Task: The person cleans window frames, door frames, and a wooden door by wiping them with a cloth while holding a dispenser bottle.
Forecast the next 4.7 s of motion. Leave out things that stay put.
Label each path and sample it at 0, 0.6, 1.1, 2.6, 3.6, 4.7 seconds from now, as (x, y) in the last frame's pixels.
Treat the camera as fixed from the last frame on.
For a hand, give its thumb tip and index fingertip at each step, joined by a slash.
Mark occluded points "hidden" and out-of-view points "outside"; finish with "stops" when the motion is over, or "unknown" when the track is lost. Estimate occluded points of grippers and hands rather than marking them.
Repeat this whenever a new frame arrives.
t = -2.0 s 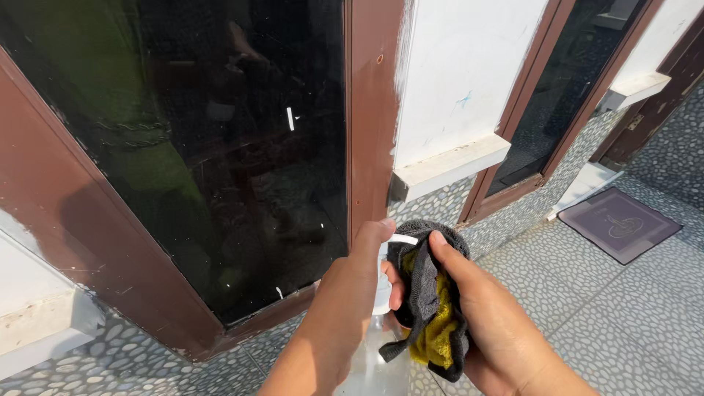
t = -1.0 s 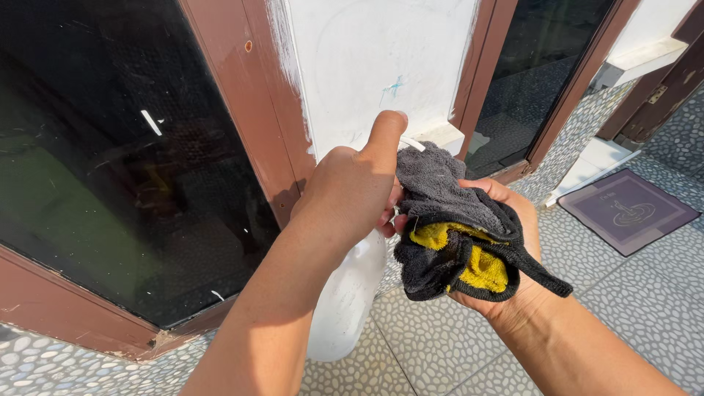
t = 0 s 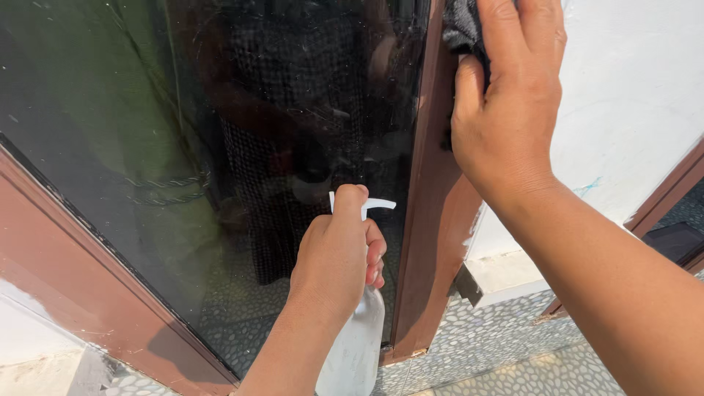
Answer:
clear pump dispenser bottle: (361, 319) (371, 300) (370, 301) (365, 111) (285, 122) (386, 289)
gray and yellow cloth: (464, 27) (525, 68) (451, 176) hidden outside (441, 146)
left hand: (358, 191)/(365, 264) (374, 183)/(378, 250) (358, 180)/(374, 251) outside/(366, 80) outside/(281, 78) (424, 124)/(401, 174)
right hand: (475, 68)/outside (554, 99)/(527, 26) (473, 210)/(423, 170) unknown

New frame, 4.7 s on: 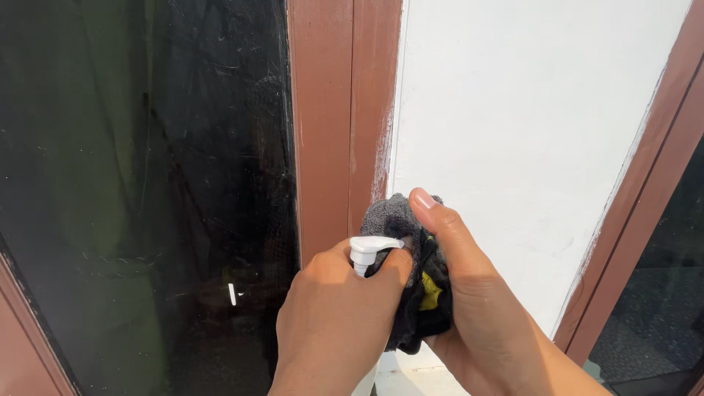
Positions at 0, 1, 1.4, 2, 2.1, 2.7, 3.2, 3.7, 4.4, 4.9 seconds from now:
clear pump dispenser bottle: (365, 374) outside outside outside outside outside outside outside outside outside
gray and yellow cloth: (416, 264) (492, 328) (416, 353) (129, 262) (71, 211) outside outside (77, 142) (352, 388) outside
left hand: (401, 248)/(387, 281) (457, 251)/(464, 328) (351, 279)/(363, 344) outside/(2, 322) outside/(31, 306) outside/(2, 182) outside outside/(11, 212) (208, 273)/(223, 384) (626, 395)/outside
right hand: (442, 200)/(389, 243) (508, 288)/(478, 291) (435, 293)/(390, 300) (110, 252)/(144, 207) (41, 188)/(66, 146) outside (61, 24)/outside (118, 178)/(22, 149) (392, 385)/(359, 368) outside

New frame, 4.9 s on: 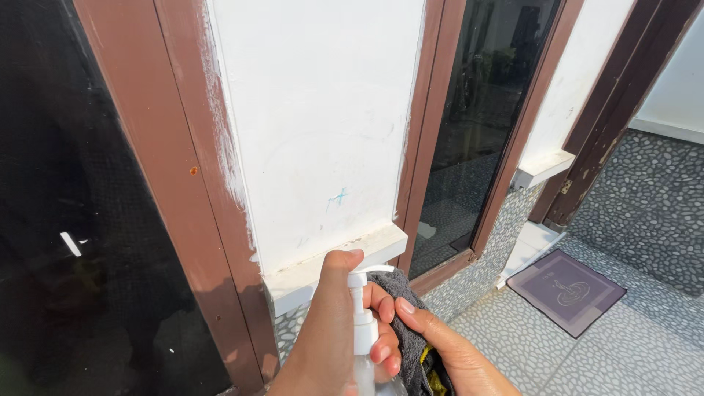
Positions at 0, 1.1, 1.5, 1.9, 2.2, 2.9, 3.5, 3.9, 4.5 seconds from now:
clear pump dispenser bottle: (367, 374) (496, 184) (503, 169) (527, 163) (522, 166) (504, 191) (476, 187) (450, 146) (399, 143)
gray and yellow cloth: (416, 346) (513, 239) (488, 237) (495, 198) (503, 170) (490, 158) (472, 134) outside (419, 56)
left hand: (353, 252)/(379, 317) (466, 113)/(499, 172) (479, 108)/(494, 165) (505, 120)/(512, 159) (485, 113)/(507, 158) (474, 126)/(486, 173) (436, 123)/(459, 175) (415, 68)/(436, 137) (361, 61)/(388, 130)
right hand: (414, 299)/(389, 315) (516, 236)/(506, 243) (479, 239)/(461, 246) (493, 193)/(483, 200) (508, 162)/(494, 164) (494, 139)/(477, 147) (476, 114)/(452, 108) outside (434, 74)/(407, 61)

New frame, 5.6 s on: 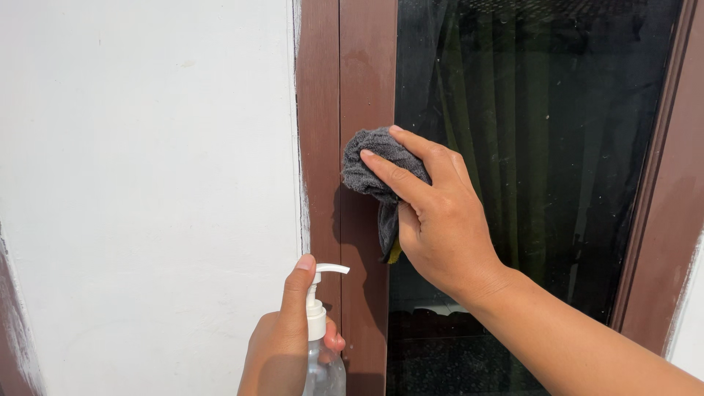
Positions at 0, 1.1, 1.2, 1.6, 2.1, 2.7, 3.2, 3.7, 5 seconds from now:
clear pump dispenser bottle: (322, 369) (439, 373) (472, 376) (522, 370) (524, 377) (537, 368) (519, 370) (512, 371) outside
gray and yellow cloth: (383, 176) (488, 221) (539, 155) (532, 73) (526, 297) (590, 177) (597, 175) (606, 72) (555, 377)
left hand: (299, 251)/(326, 337) (411, 249)/(443, 343) (443, 249)/(472, 348) (488, 242)/(521, 332) (483, 247)/(519, 334) (508, 237)/(534, 330) (474, 237)/(510, 328) (485, 244)/(510, 339) (466, 311)/outside
right hand: (408, 200)/(372, 166) (518, 262)/(477, 206) (563, 198)/(530, 137) (565, 100)/(523, 53) (542, 330)/(497, 309) (567, 220)/(585, 175) (642, 199)/(620, 147) (596, 94)/(558, 64) outside/(524, 364)

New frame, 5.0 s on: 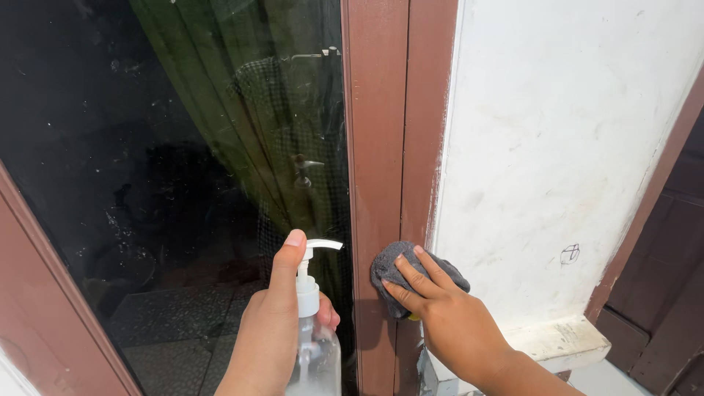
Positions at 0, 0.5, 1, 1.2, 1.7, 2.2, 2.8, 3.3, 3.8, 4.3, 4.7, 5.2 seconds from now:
clear pump dispenser bottle: (315, 352) (378, 365) (387, 373) (386, 375) outside outside (240, 380) outside outside outside outside outside
gray and yellow cloth: (409, 277) (420, 135) (447, 376) (427, 383) (283, 373) (191, 252) outside outside outside outside outside outside
left hand: (292, 227)/(322, 318) (357, 251)/(384, 340) (356, 258)/(391, 341) (353, 256)/(389, 340) (136, 333)/outside outside (230, 275)/(260, 353) (496, 290)/(497, 388) outside outside outside outside
right hand: (441, 306)/(384, 269) (448, 164)/(413, 124) (453, 377)/(441, 370) (454, 375)/(413, 374) (317, 368)/(279, 381) (197, 293)/(162, 288) outside outside/(577, 377) outside outside outside outside

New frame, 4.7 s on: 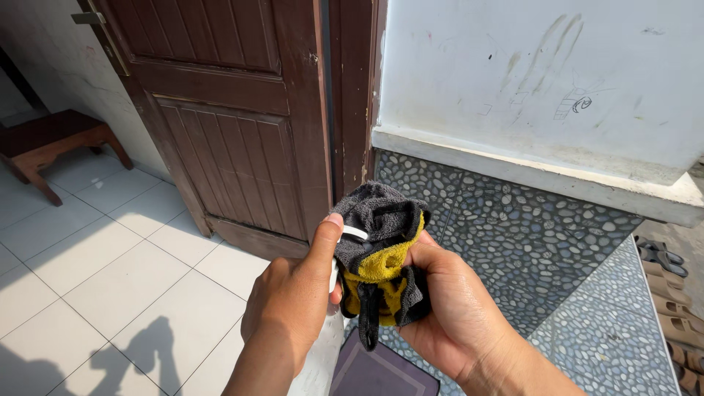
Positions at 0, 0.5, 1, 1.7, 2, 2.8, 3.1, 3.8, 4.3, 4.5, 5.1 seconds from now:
clear pump dispenser bottle: (324, 346) (343, 311) (335, 267) (235, 181) (195, 133) (152, 111) (154, 119) (166, 124) (183, 166) (178, 188) (102, 251)
gray and yellow cloth: (377, 255) (325, 233) (322, 198) outside hidden outside outside outside (236, 115) (229, 151) (98, 175)
left hand: (330, 212)/(328, 303) (275, 242)/(322, 303) (263, 196)/(315, 253) (164, 67)/(231, 157) outside/(193, 105) outside/(113, 21) outside/(128, 31) outside/(151, 91) (50, 55)/(156, 135) (58, 93)/(160, 169) (32, 155)/(95, 222)
right hand: (399, 240)/(374, 222) (330, 216)/(298, 216) (325, 184)/(290, 184) outside unknown

